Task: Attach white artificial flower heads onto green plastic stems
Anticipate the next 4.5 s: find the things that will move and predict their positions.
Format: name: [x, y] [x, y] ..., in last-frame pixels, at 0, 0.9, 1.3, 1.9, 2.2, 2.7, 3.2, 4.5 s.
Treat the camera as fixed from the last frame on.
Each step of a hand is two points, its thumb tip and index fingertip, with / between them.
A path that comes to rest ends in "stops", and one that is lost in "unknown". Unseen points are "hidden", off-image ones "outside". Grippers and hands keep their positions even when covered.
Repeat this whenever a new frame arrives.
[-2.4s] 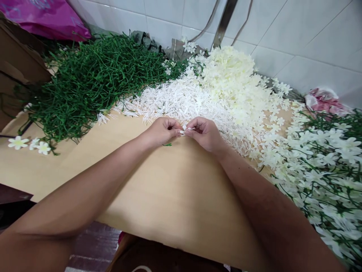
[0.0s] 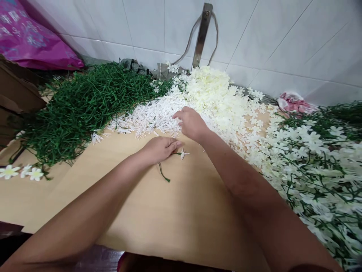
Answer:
white artificial flower head: hidden hidden [187, 109] [186, 109] [184, 111] [185, 111] [185, 112] [178, 118]
left hand: [181, 145]/[173, 155] [186, 110]/[185, 111] [181, 112]/[187, 113] [184, 110]/[186, 105] [185, 114]/[183, 109] [187, 115]/[185, 111] [187, 114]/[184, 109] [181, 123]/[176, 118]
right hand: [182, 124]/[174, 122] [202, 108]/[202, 111] [200, 110]/[200, 113] [186, 112]/[189, 114] [187, 110]/[189, 114] [189, 113]/[192, 116] [187, 113]/[190, 118] [178, 117]/[181, 116]

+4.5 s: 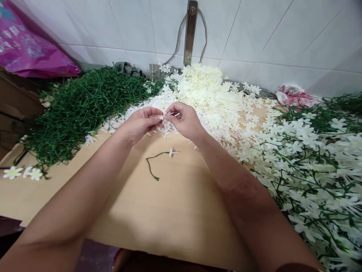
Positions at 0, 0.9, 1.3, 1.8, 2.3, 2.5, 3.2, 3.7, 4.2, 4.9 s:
green forked plastic stem: [148, 159] [155, 148] [156, 146] [154, 145] [153, 146] [150, 152] [148, 155] [148, 156] [149, 157] [146, 155]
white artificial flower head: [172, 153] [176, 157] [156, 162] [154, 162] [155, 162] [156, 162] [153, 166] [154, 166] [155, 167] [151, 165]
white artificial flower head: [163, 117] [166, 132] [166, 133] [166, 133] [165, 135] [163, 136] stops
left hand: [166, 121]/[161, 117] [166, 132]/[163, 139] [164, 133]/[162, 141] [163, 133]/[161, 141] [163, 133]/[161, 141] [163, 133]/[160, 141] [164, 135]/[160, 144] [165, 137]/[160, 144] stops
right hand: [164, 115]/[166, 115] [165, 130]/[170, 132] [164, 131]/[169, 134] [164, 132]/[169, 134] [161, 134]/[168, 134] [159, 137]/[168, 135] [160, 139]/[168, 139] [160, 141]/[168, 139] [159, 143]/[168, 141] [158, 141]/[167, 137]

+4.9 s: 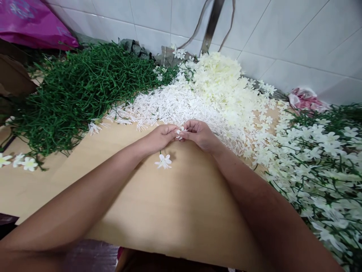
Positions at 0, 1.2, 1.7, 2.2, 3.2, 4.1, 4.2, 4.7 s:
green forked plastic stem: hidden hidden hidden hidden hidden [172, 96] [169, 112] [180, 138]
left hand: [186, 132]/[178, 140] [181, 132]/[175, 138] [185, 135]/[176, 140] [187, 130]/[186, 139] unknown

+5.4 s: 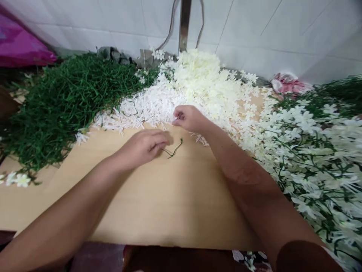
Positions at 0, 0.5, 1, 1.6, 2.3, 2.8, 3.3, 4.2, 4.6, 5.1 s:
white artificial flower head: hidden hidden hidden hidden [186, 81] [176, 107] [173, 108] [169, 107] [171, 108] [171, 109]
white plastic stamen: [176, 119] [172, 115] [176, 114] [192, 98] [222, 76] [180, 101] [176, 104] hidden hidden hidden
left hand: [162, 144]/[169, 147] [170, 121]/[169, 114] [177, 114]/[175, 112] [178, 91]/[176, 94] [186, 82]/[185, 87] [182, 108]/[176, 111] [178, 113]/[174, 116] [171, 109]/[169, 106] stops
right hand: [172, 124]/[174, 121] [172, 121]/[176, 112] [174, 120]/[177, 114] [186, 103]/[192, 101] [218, 74]/[218, 84] [178, 103]/[181, 103] [175, 105]/[176, 106] [173, 107]/[175, 110] stops

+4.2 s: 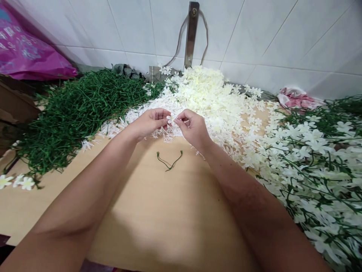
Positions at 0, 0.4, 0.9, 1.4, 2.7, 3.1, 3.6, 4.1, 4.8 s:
green forked plastic stem: [170, 165] [170, 165] [170, 165] [170, 165] [170, 165] [170, 165] [172, 165] [173, 159] [157, 159]
white artificial flower head: [171, 119] [173, 120] [173, 122] [173, 122] [174, 116] [167, 129] [167, 134] [164, 141] [165, 138]
left hand: [173, 122]/[172, 118] [174, 122]/[172, 119] [175, 123]/[171, 119] [177, 120]/[172, 121] [173, 120]/[170, 112] [167, 132]/[164, 126] [166, 164]/[154, 164] [171, 151]/[162, 154] [163, 141]/[158, 143]
right hand: [175, 120]/[177, 123] [176, 120]/[177, 123] [176, 122]/[176, 125] [175, 121]/[177, 122] [171, 119]/[175, 112] [162, 135]/[171, 130] [158, 137]/[166, 130] [158, 142]/[166, 138] [165, 140]/[169, 137]

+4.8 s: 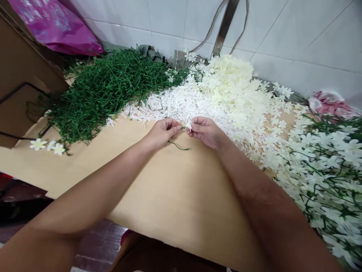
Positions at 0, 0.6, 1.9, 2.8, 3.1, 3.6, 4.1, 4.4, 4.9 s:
green forked plastic stem: [176, 145] [174, 145] [169, 149] [166, 146] [167, 147] [169, 148] [168, 148] [169, 146] [169, 142]
white artificial flower head: [188, 125] [184, 127] [180, 133] [183, 128] [183, 128] [181, 129] [180, 133] [177, 131] [181, 129]
right hand: [189, 127]/[191, 126] [182, 127]/[189, 128] [177, 135]/[186, 134] [182, 128]/[188, 130] [183, 128]/[187, 130] [177, 132]/[186, 131] [178, 133]/[185, 134] [176, 134]/[183, 134] [180, 127]/[184, 132]

